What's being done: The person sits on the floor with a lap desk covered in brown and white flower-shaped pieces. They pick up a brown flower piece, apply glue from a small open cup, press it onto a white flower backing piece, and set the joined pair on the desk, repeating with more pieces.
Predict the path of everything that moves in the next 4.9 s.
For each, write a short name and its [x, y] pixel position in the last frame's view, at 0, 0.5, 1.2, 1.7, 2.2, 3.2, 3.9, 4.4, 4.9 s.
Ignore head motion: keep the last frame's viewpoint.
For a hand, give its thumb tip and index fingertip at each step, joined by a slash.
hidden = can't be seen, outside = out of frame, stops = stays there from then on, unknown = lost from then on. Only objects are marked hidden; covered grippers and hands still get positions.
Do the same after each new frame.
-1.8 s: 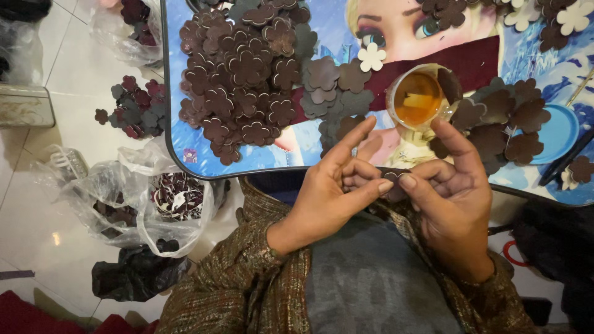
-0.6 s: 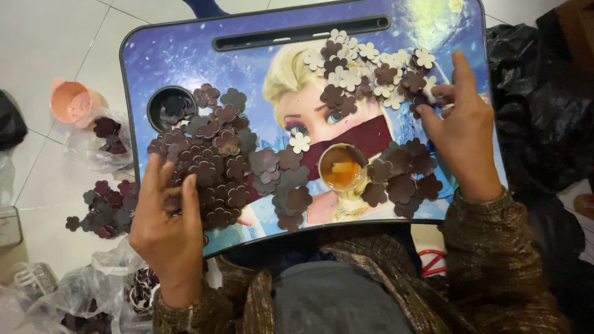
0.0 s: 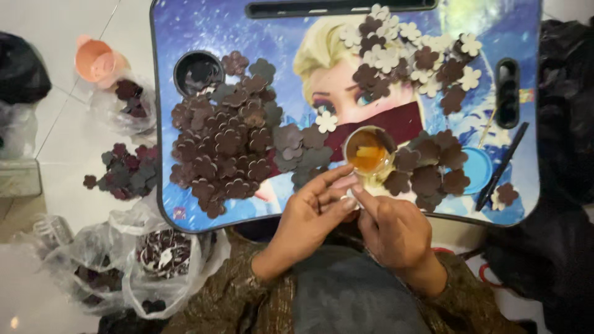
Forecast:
small white-backed brown flower piece: [352, 198] [373, 192] [411, 195] [436, 203] [442, 207] [462, 213] [475, 207] [459, 205] [446, 201]
left hand: [347, 203]/[349, 169] [367, 195]/[365, 167] [399, 197]/[396, 168] [427, 203]/[421, 174] [430, 206]/[425, 177] [449, 208]/[448, 182] [436, 196]/[430, 176] [434, 185]/[435, 179] [425, 185]/[435, 175]
right hand: [367, 200]/[374, 179] [424, 203]/[409, 177] [437, 213]/[424, 200] [456, 212]/[443, 202] [456, 217]/[448, 205] [473, 216]/[499, 197] [485, 209]/[508, 190] [468, 208]/[483, 188] [453, 205]/[464, 182]

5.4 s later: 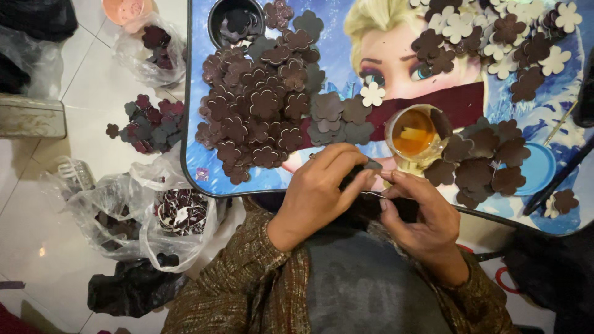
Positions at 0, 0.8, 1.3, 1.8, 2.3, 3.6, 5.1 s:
small white-backed brown flower piece: [374, 195] [359, 198] [352, 200] [351, 210] [356, 221] [423, 232] [492, 225]
dark brown and grey flower piece: hidden hidden hidden hidden [346, 193] [386, 197] [360, 192]
left hand: [370, 176]/[363, 161] [354, 181]/[353, 168] [349, 172]/[342, 168] [353, 158]/[350, 153] [320, 219]/[313, 209] [378, 191]/[383, 156] [350, 233]/[366, 230]
right hand: [384, 200]/[397, 171] [364, 202]/[379, 161] [356, 203]/[363, 159] [358, 208]/[362, 165] [367, 220]/[386, 185] [445, 233]/[492, 189] [488, 231]/[492, 229]

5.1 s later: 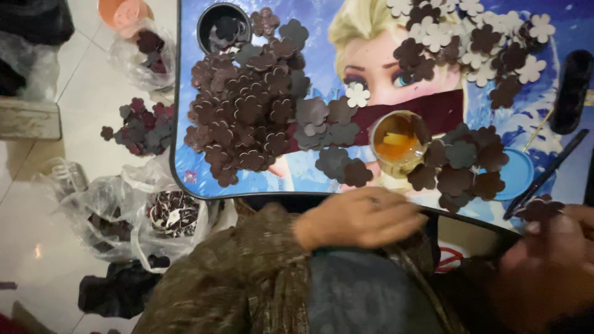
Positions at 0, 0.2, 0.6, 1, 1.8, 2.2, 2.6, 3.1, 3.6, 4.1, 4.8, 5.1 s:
small white-backed brown flower piece: [539, 212] [457, 197] [409, 208] [373, 219] [372, 228] [369, 220] [372, 222] [402, 226] [412, 249] [401, 211] [395, 195] [390, 196]
large brown flower piece: hidden hidden hidden [356, 177] [366, 182] [369, 183] [319, 153] [373, 192] [386, 199] [394, 205] [391, 195] [388, 194]
left hand: [401, 219]/[421, 215] [340, 184]/[344, 170] [357, 178]/[366, 162] [345, 192]/[356, 175] [361, 200]/[362, 188] [362, 200]/[365, 189] [310, 159]/[313, 153] [352, 184]/[358, 185] [379, 204]/[389, 189] [377, 208]/[392, 177] [369, 202]/[382, 173] [363, 200]/[379, 172]
right hand: [536, 217]/[538, 216] [476, 197]/[517, 168] [428, 210]/[473, 170] [386, 216]/[408, 173] [381, 226]/[394, 192] [376, 218]/[383, 184] [380, 222]/[385, 179] [418, 228]/[466, 187] [430, 241]/[472, 184] [422, 210]/[457, 163] [416, 199]/[453, 165] [410, 199]/[449, 168]

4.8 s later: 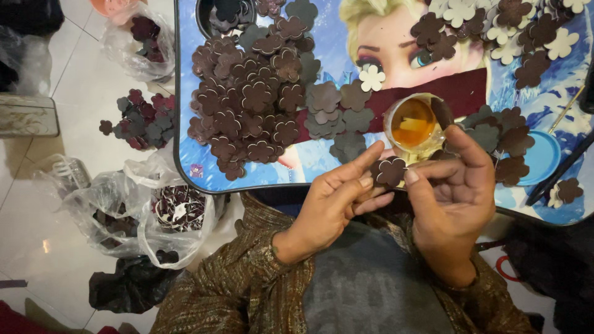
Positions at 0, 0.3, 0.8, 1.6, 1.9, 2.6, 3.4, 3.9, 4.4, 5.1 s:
small white-backed brown flower piece: [391, 172] [386, 173] [382, 172] [383, 168] [388, 173] [388, 171] [387, 169] [390, 160] [409, 171] [432, 172]
large brown flower piece: [387, 172] [383, 171] [381, 170] [383, 167] [388, 172] [388, 170] [387, 169] [389, 159] [409, 171] [432, 171]
left hand: [364, 180]/[378, 149] [357, 178]/[375, 148] [375, 178]/[378, 142] [378, 173]/[367, 124] [377, 175]/[366, 125] [376, 177]/[365, 125] [378, 172]/[369, 125] [381, 164]/[376, 121] [402, 179]/[404, 144] [428, 176]/[432, 146]
right hand: [413, 174]/[453, 137] [407, 174]/[448, 139] [400, 175]/[441, 138] [403, 174]/[443, 122] [402, 176]/[437, 124] [401, 171]/[433, 123] [401, 171]/[435, 122] [399, 175]/[438, 119] [420, 181]/[471, 131] [443, 185]/[493, 133]

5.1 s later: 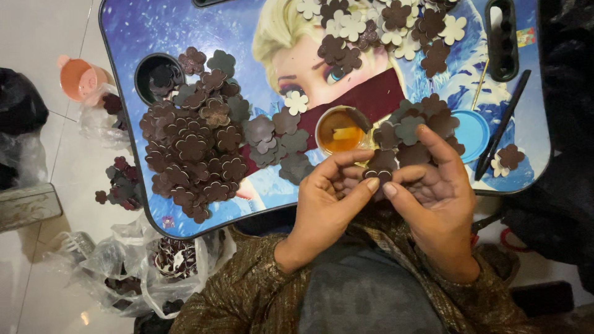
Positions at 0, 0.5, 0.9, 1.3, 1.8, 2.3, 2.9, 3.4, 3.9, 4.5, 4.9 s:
small white-backed brown flower piece: [378, 179] [383, 181] [385, 180] [391, 182] [401, 173] [415, 179] [410, 180] [410, 177] [413, 180] [423, 189] [426, 192]
large brown flower piece: [378, 178] [383, 180] [385, 179] [391, 181] [401, 172] [415, 178] [410, 179] [410, 176] [413, 179] [423, 188] [426, 191]
left hand: [373, 185]/[371, 155] [375, 184]/[372, 152] [377, 183]/[374, 152] [381, 181]/[378, 151] [394, 176]/[392, 148] [405, 185]/[405, 162] [398, 180]/[396, 155] [399, 183]/[398, 154] [400, 185]/[400, 153] [410, 185]/[411, 159] [412, 190]/[409, 161]
right hand: [391, 189]/[422, 130] [395, 188]/[429, 127] [396, 184]/[428, 125] [413, 173]/[439, 124] [415, 182]/[454, 123] [426, 183]/[467, 120] [421, 185]/[455, 127] [423, 185]/[458, 126] [425, 185]/[458, 127] [431, 198]/[470, 137] [433, 196]/[462, 139]

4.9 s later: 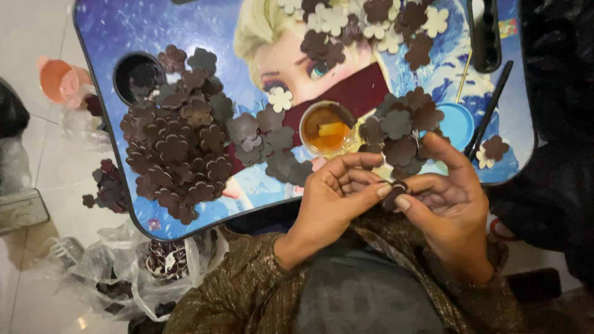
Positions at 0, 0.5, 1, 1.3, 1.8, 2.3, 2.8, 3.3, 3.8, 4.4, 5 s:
lap desk with cartoon print: [293, 77] [293, 77] [293, 77] [293, 77] [296, 82] [297, 84] [297, 94] [299, 88] [289, 69] stops
small white-backed brown flower piece: [395, 193] [400, 190] [337, 175] [284, 160] [106, 156] [106, 178] [103, 164] [89, 156] [175, 139] [362, 176] [366, 176]
large brown flower piece: [395, 192] [400, 189] [337, 175] [284, 160] [106, 156] [106, 178] [103, 164] [89, 156] [175, 139] [362, 176] [366, 176]
left hand: [380, 192]/[379, 161] [387, 203]/[386, 167] [328, 187]/[321, 170] [277, 169]/[266, 159] [106, 166]/[93, 167] [103, 160]/[99, 150] [100, 155]/[96, 146] [88, 149]/[84, 141] [160, 158]/[149, 140] [349, 173]/[355, 133] [360, 185]/[363, 142]
right hand: [402, 198]/[431, 137] [410, 195]/[440, 135] [543, 149]/outside [534, 132]/[537, 113] [529, 129]/[555, 108] [530, 129]/[556, 107] [514, 168]/[542, 151] [529, 173]/[554, 157] [554, 180]/outside [379, 175]/[414, 111] [383, 174]/[422, 112]

